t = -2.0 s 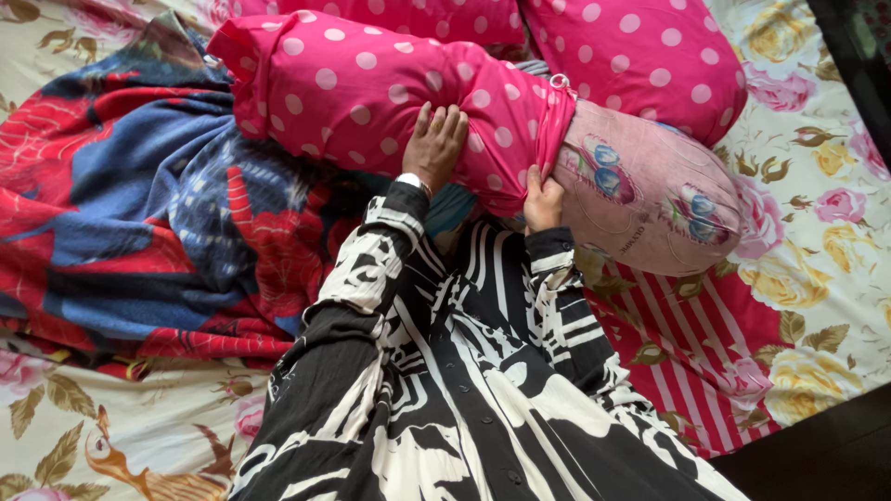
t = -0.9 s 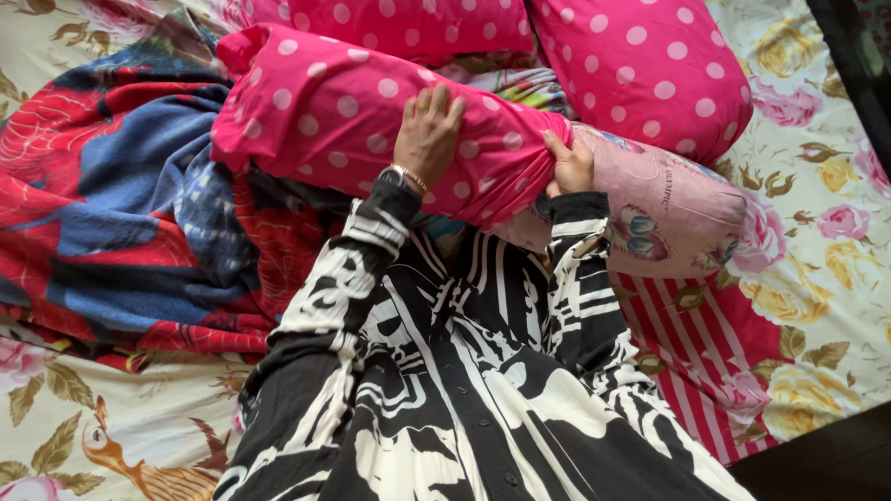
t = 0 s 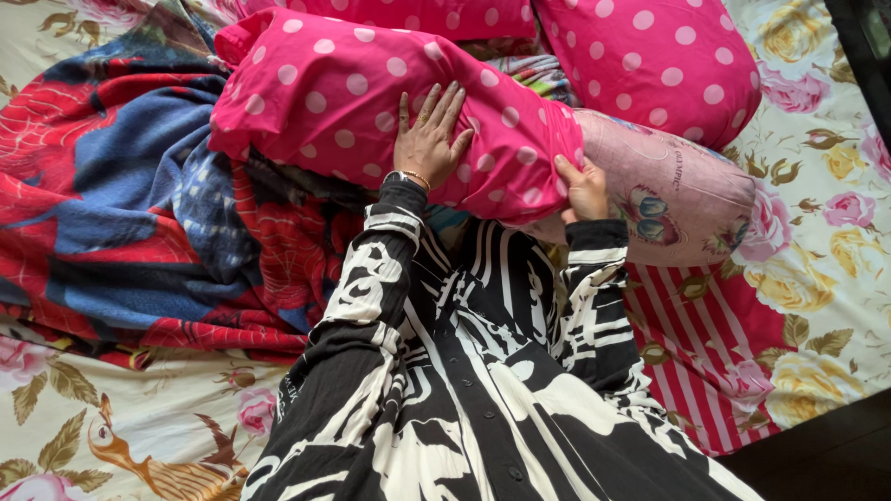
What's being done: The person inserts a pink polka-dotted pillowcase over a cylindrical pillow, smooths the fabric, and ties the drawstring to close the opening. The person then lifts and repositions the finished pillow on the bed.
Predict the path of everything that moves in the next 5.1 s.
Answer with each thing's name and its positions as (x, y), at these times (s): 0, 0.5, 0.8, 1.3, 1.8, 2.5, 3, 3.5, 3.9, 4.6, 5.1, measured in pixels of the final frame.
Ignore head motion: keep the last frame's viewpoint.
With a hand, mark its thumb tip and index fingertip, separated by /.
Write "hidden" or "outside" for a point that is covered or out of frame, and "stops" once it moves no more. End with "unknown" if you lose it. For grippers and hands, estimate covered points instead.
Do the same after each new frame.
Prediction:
pink polka-dot pillowcase: (387, 111) (388, 113) (384, 112) (399, 107) (396, 110) (380, 116) (385, 107) (389, 108) (403, 102) (371, 141) (375, 135)
left hand: (472, 132)/(461, 88) (472, 129)/(461, 86) (469, 129)/(458, 86) (454, 164)/(465, 125) (450, 162)/(453, 148) (443, 139)/(449, 88) (437, 124)/(438, 88) (459, 141)/(455, 104) (481, 165)/(490, 131) (482, 161)/(480, 152) (469, 133)/(475, 131)
right hand: (559, 156)/(555, 146) (553, 179)/(568, 167) (520, 208)/(549, 198) (555, 172)/(563, 166) (580, 159)/(580, 158) (557, 171)/(553, 165) (558, 177)/(553, 174) (587, 171)/(581, 181) (587, 159)/(580, 159) (558, 160)/(555, 154) (574, 161)/(573, 159)

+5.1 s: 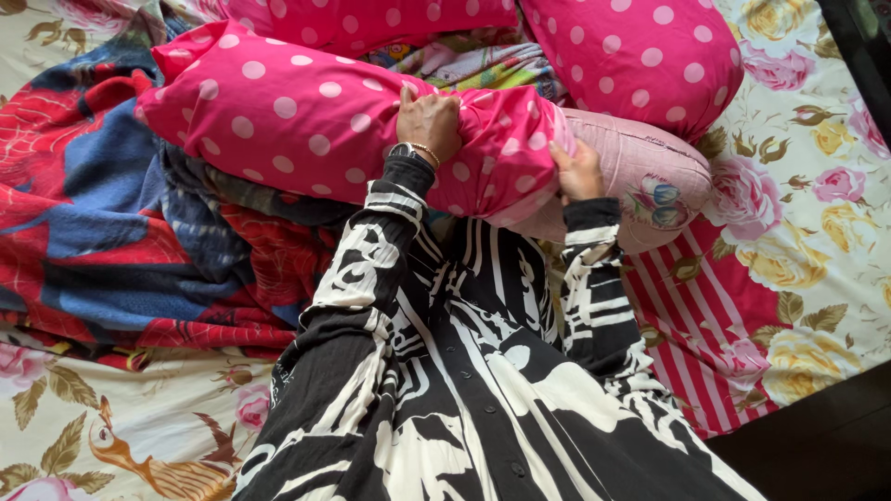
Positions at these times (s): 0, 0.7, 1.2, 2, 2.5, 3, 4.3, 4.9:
pink polka-dot pillowcase: (348, 128) (350, 121) (356, 122) (364, 102) (374, 96) (374, 89) (399, 118) (394, 114)
pale pink cylindrical pillow: (638, 178) (638, 180) (644, 182) (643, 185) (659, 186) (649, 176) (672, 196) (656, 197)
left hand: (444, 122)/(451, 120) (441, 110)/(444, 93) (462, 125)/(470, 106) (462, 157)/(469, 141) (465, 147)/(464, 144) (469, 138)/(467, 139) (484, 186)/(486, 147) (467, 174)/(480, 138)
right hand: (553, 148)/(552, 145) (573, 160)/(571, 153) (554, 174)/(556, 167) (566, 157)/(569, 169) (597, 153)/(599, 161) (528, 187)/(540, 183) (618, 134)/(611, 142) (534, 200)/(558, 199)

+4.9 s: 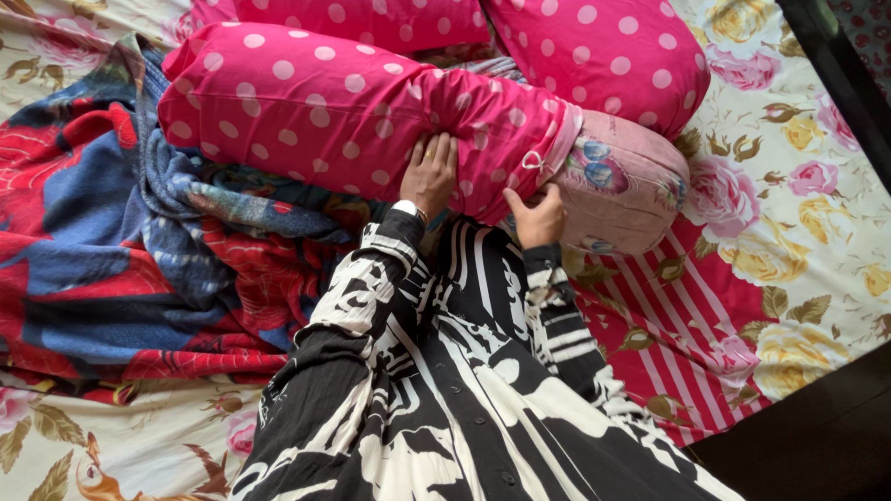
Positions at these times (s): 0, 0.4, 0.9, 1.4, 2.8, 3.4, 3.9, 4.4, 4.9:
pink polka-dot pillowcase: (365, 118) (361, 113) (365, 111) (363, 101) (352, 111) (360, 110) (356, 114) (348, 104) (346, 96)
pale pink cylindrical pillow: (624, 181) (617, 172) (635, 163) (635, 173) (613, 172) (627, 168) (614, 180) (623, 186) (615, 182)
left hand: (442, 173)/(451, 136) (440, 144)/(444, 121) (436, 154)/(441, 115) (454, 149)/(454, 118) (444, 130)/(442, 107) (450, 173)/(459, 134) (460, 158)/(460, 137) (451, 131)/(451, 116) (446, 134)/(473, 106)
right hand: (508, 192)/(531, 190) (532, 168)/(539, 158) (566, 158)/(571, 155) (574, 155)/(569, 143) (541, 165)/(540, 166) (551, 145)/(552, 136) (499, 196)/(513, 185) (574, 161)/(563, 174) (568, 136)/(559, 153)

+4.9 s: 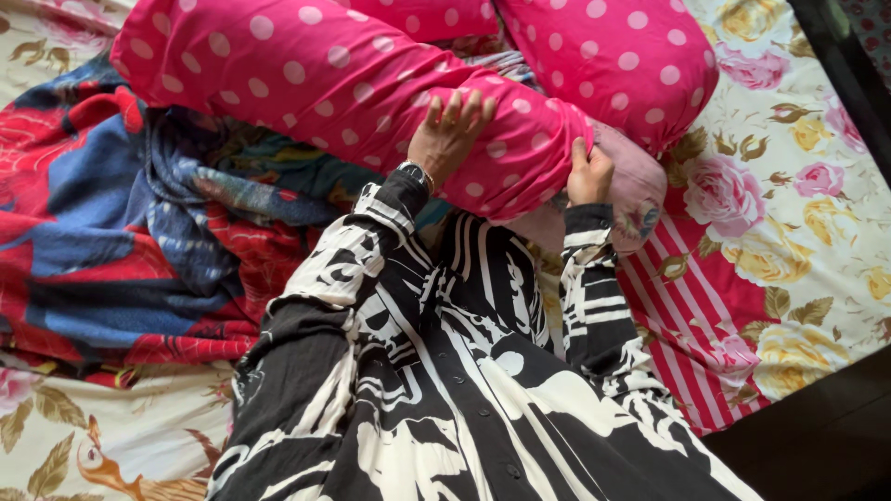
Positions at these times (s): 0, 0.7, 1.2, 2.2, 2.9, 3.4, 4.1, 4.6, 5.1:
pink polka-dot pillowcase: (355, 86) (351, 84) (348, 76) (382, 67) (392, 67) (380, 75) (377, 81) (311, 88) (326, 106)
pale pink cylindrical pillow: (626, 186) (620, 189) (622, 181) (606, 188) (622, 187) (623, 182) (600, 207) (615, 183) (615, 170)
left hand: (456, 130)/(484, 102) (458, 154)/(469, 120) (457, 151)/(461, 133) (466, 138)/(481, 110) (461, 110)/(460, 122) (449, 130)/(473, 112) (414, 142)/(410, 139) (428, 142)/(425, 134) (471, 177)/(465, 116)
right hand: (580, 137)/(570, 154) (537, 162)/(545, 171) (556, 166)/(551, 177) (520, 189)/(520, 182) (560, 180)/(560, 183) (572, 143)/(581, 154) (506, 208)/(550, 198) (555, 135)/(562, 123) (553, 105)/(560, 114)

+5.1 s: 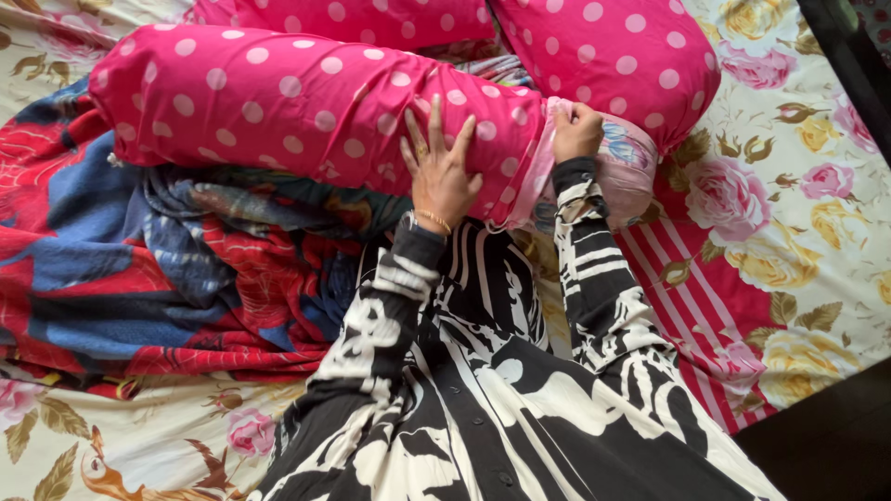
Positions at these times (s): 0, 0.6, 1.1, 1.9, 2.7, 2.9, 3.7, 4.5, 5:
pale pink cylindrical pillow: (621, 170) (619, 169) (638, 168) (627, 173) (624, 179) (627, 175) (596, 159) (593, 183) (604, 168)
left hand: (476, 180)/(470, 120) (476, 167)/(464, 100) (473, 163)/(463, 115) (478, 160)/(462, 106) (460, 176)/(477, 138) (467, 167)/(469, 159) (436, 158)/(465, 117) (468, 208)/(475, 141) (457, 195)/(491, 149)
right hand: (557, 105)/(563, 113) (550, 168)/(577, 139) (585, 141)/(606, 128) (574, 199)/(580, 204) (523, 200)/(575, 192) (532, 205)/(576, 201) (569, 161)/(566, 154) (517, 194)/(546, 193) (569, 176)/(569, 160)

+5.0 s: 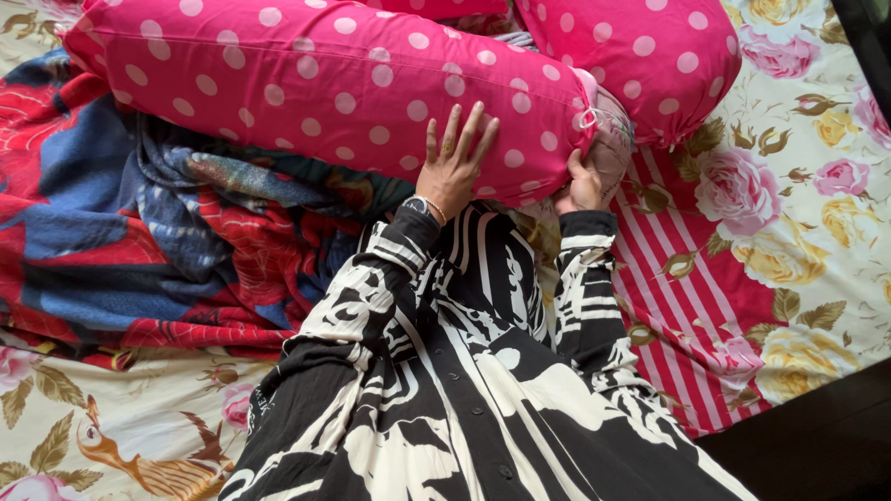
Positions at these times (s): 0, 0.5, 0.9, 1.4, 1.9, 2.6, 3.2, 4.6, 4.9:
pink polka-dot pillowcase: (334, 86) (347, 88) (338, 86) (340, 79) (320, 74) (334, 81) (330, 72) (341, 86) (341, 75)
pale pink cylindrical pillow: (610, 142) (619, 140) (606, 152) (613, 145) (589, 149) (604, 128) (619, 134) (628, 147) (571, 205)
left hand: (462, 165)/(496, 116) (468, 175)/(476, 151) (466, 173)/(470, 170) (449, 168)/(474, 133) (450, 136)/(462, 120) (459, 106)/(463, 72) (454, 106)/(472, 76) (489, 122)/(487, 112) (498, 136)/(505, 97)
right hand: (576, 152)/(577, 136) (592, 148)/(571, 143) (537, 179)/(539, 175) (574, 147)/(568, 138) (525, 173)/(525, 173) (587, 121)/(577, 119) (594, 129)/(600, 116) (611, 135)/(600, 133) (628, 117)/(626, 104)

